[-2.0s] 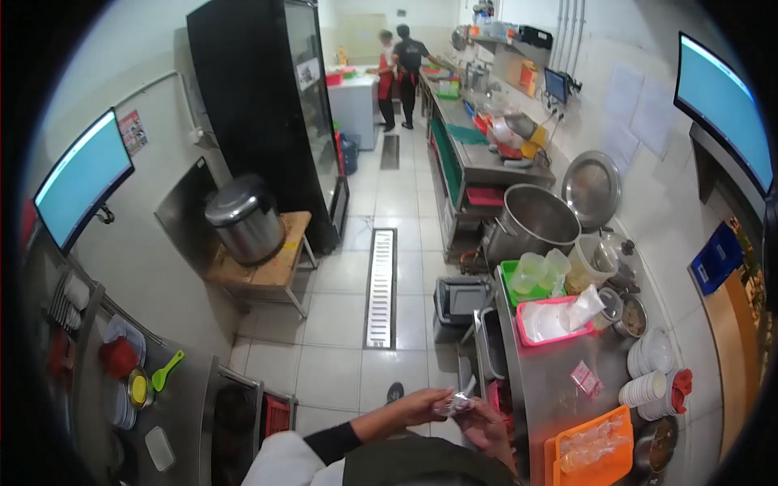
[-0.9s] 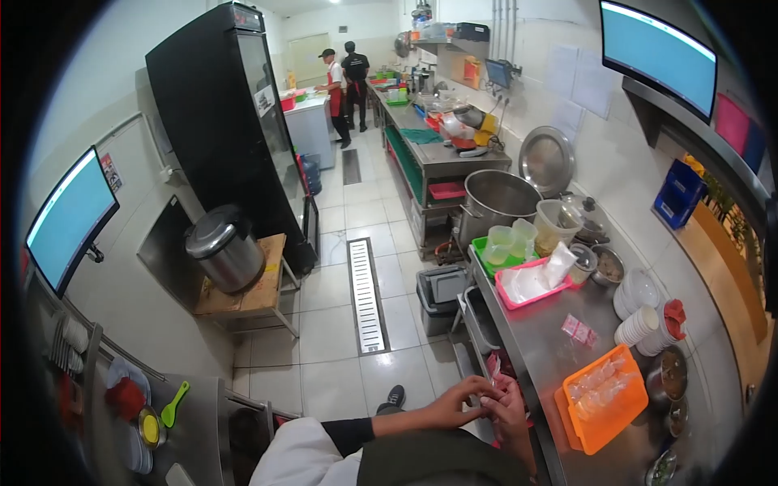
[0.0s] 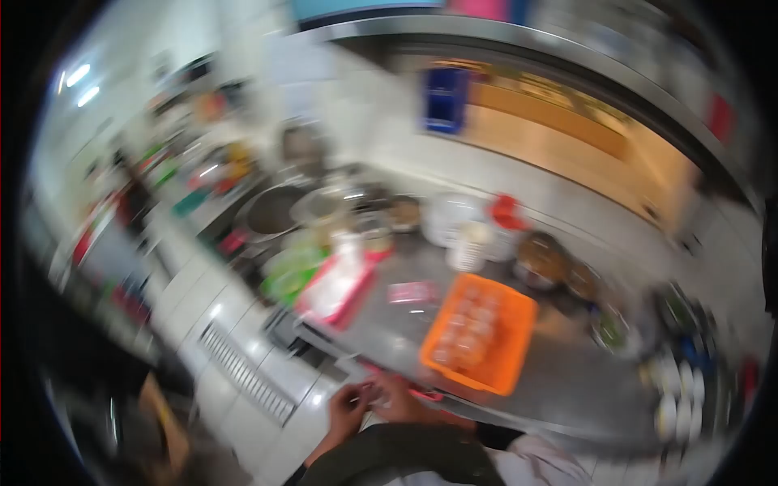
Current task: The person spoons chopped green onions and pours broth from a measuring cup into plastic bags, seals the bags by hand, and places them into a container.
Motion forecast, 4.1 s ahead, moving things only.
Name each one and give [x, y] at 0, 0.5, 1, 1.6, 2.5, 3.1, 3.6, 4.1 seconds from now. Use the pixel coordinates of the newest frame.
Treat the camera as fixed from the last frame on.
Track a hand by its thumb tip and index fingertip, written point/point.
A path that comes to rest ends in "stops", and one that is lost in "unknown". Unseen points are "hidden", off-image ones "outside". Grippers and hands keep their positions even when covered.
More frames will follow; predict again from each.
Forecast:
small clear plastic bag: [368, 395] [433, 406] outside [493, 453] [580, 395] [606, 360] [613, 328] [615, 326]
small metal spoon: hidden hidden hidden hidden hidden [624, 332] [615, 327] [607, 341]
left hand: [368, 394]/[366, 393] [416, 405]/[416, 404] outside [485, 455]/[502, 459] [575, 402]/[578, 389] [601, 366]/[603, 354] [612, 331]/[611, 323] [617, 330]/[614, 320]
right hand: [370, 410]/[363, 385] [438, 419]/[448, 415] outside [478, 463]/[477, 465] [637, 311]/[635, 312] [649, 323]/[645, 323] [649, 314]/[644, 315] [641, 327]/[640, 324]

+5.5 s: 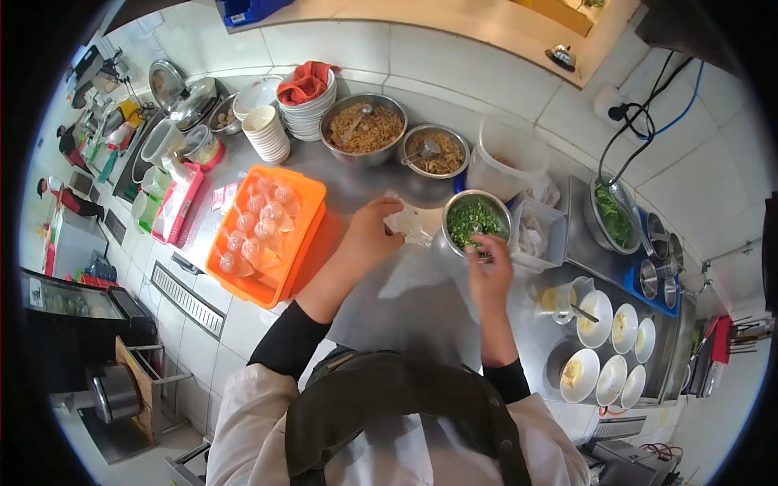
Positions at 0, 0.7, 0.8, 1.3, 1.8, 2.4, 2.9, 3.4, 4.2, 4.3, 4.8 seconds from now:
small clear plastic bag: [410, 224] [418, 257] [422, 252] [426, 241] [426, 244] [414, 241] [423, 241] [424, 242] [419, 233] stops
small metal spoon: [475, 243] [490, 244] [490, 244] [490, 244] [482, 229] [486, 232] [449, 247] [430, 251] [434, 239] [435, 239] [490, 238]
left hand: [398, 234]/[399, 205] [406, 272]/[420, 238] [408, 267]/[423, 233] [411, 253]/[425, 226] [404, 257]/[412, 235] [409, 248]/[404, 235] [426, 252]/[425, 232] [421, 251]/[425, 229] [415, 241]/[422, 224] [415, 241]/[420, 224] [399, 223]/[401, 219]
right hand: [467, 252]/[478, 235] [424, 254]/[426, 251] [427, 250]/[430, 248] [441, 241]/[441, 235] [475, 236]/[480, 222] [490, 239]/[493, 235] [458, 263]/[455, 256] [440, 261]/[437, 257] [444, 252]/[439, 244] [445, 253]/[441, 247] [493, 249]/[498, 242]

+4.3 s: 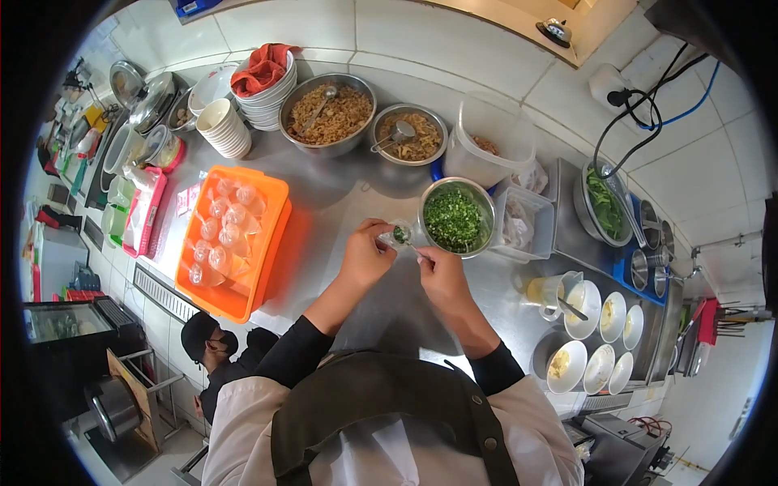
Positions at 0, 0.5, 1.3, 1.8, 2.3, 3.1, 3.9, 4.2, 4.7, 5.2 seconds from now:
small clear plastic bag: [393, 237] [393, 235] [322, 286] [340, 280] [352, 278] [357, 322] [229, 388] [248, 406] [290, 400] [313, 388]
small metal spoon: [410, 243] [472, 234] [468, 245] stops
left hand: [388, 247]/[393, 227] [368, 227]/[371, 220] [319, 298]/[313, 286] [342, 293]/[340, 275] [339, 292]/[342, 276] [349, 340]/[347, 330] [227, 392]/[225, 384] [252, 400]/[251, 394] [294, 407]/[285, 397] [317, 403]/[307, 392]
right hand: [422, 259]/[417, 251] [476, 247]/[481, 239] [388, 238]/[386, 235] [353, 280]/[347, 275] [371, 276]/[370, 270] [367, 331]/[361, 315] [209, 386]/[204, 378] [236, 411]/[235, 407] [301, 403]/[300, 397] [326, 388]/[313, 377]

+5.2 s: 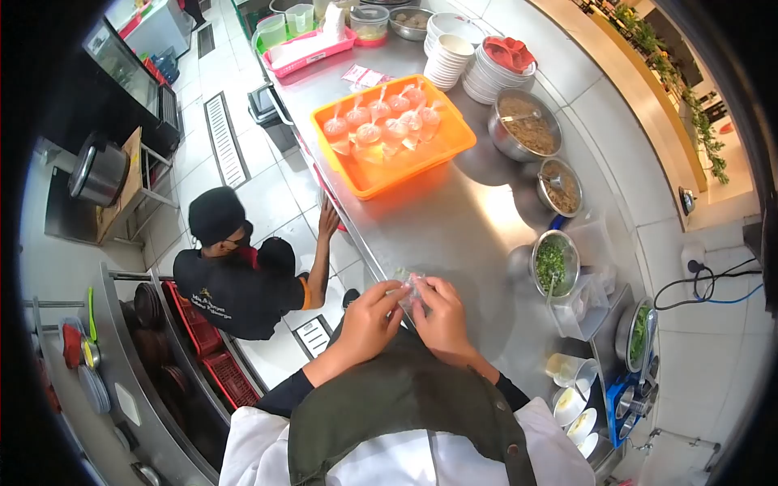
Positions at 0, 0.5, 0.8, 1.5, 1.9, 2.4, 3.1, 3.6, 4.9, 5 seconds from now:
small clear plastic bag: [408, 292] [396, 299] [332, 251] [325, 246] [365, 293] [278, 150] [240, 89] [217, 87] [285, 60] [286, 59]
clear plastic measuring cup: [300, 19] [300, 19] [300, 19] [300, 19] [300, 19] [300, 19] [300, 19] [302, 17] [271, 79] [272, 76]
left hand: [398, 309]/[406, 291] [383, 311]/[390, 295] [318, 261]/[319, 245] [315, 254]/[316, 247] [347, 299]/[351, 292] [266, 156]/[274, 146] [233, 88]/[242, 83] [210, 89]/[217, 84] [278, 60]/[289, 58] [278, 59]/[290, 57]
right hand: [417, 301]/[416, 283] [401, 303]/[396, 290] [398, 294]/[393, 279] [395, 319]/[388, 300] [380, 313]/[371, 292] [286, 105]/[279, 100] [264, 22]/[274, 18] [301, 14]/[299, 19] [250, 83]/[258, 85] [249, 80]/[256, 82]

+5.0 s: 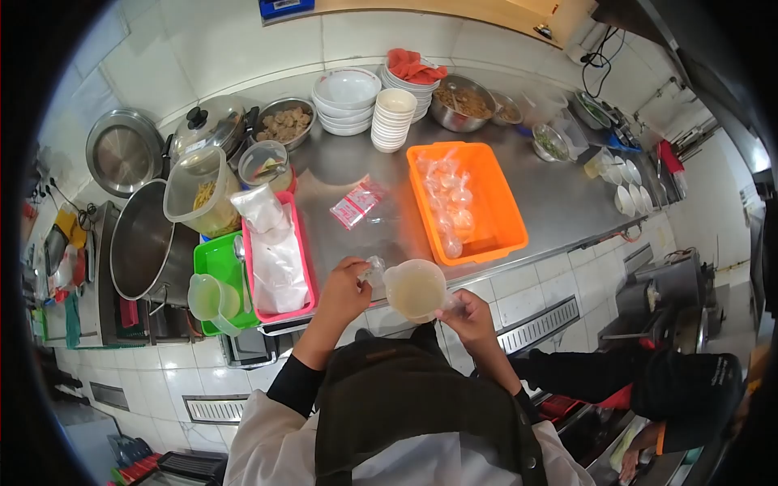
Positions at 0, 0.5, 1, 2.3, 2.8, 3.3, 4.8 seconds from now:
clear plastic measuring cup: [416, 290] [399, 283] [399, 282] [398, 268] [397, 265] [400, 268] [199, 254]
right hand: [437, 314]/[441, 306] [420, 303]/[429, 300] [417, 298]/[427, 293] [414, 285]/[421, 268] [412, 283]/[424, 269] [414, 287]/[428, 273] [205, 260]/[217, 254]

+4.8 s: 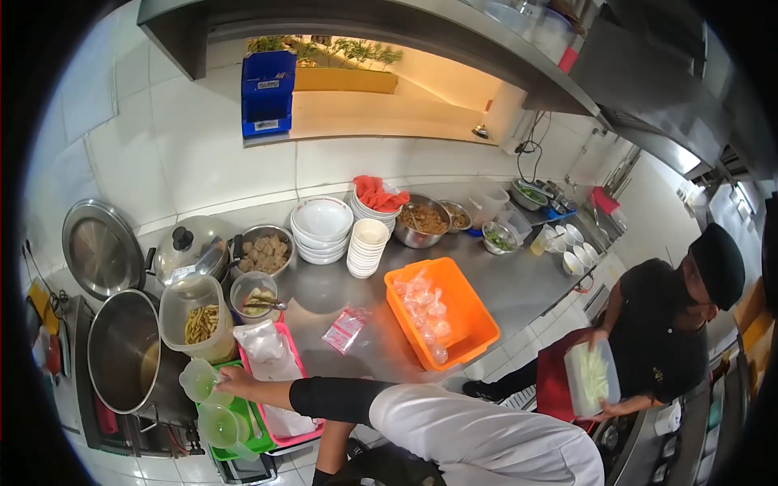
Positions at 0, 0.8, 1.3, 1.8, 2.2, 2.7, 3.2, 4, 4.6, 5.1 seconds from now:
small clear plastic bag: hidden [359, 390] [365, 386] [372, 381] [375, 384] [388, 412] hidden hidden hidden hidden
left hand: [370, 400]/[366, 384] [372, 392]/[366, 379] [385, 384]/[380, 376] [361, 382]/[354, 377] [363, 376]/[352, 374] [374, 422]/[368, 422] unknown
right hand: [213, 389]/[224, 383] [367, 392]/[365, 385] [362, 377]/[364, 377] [370, 369]/[373, 368] [380, 368]/[381, 365] [382, 388]/[376, 399] unknown

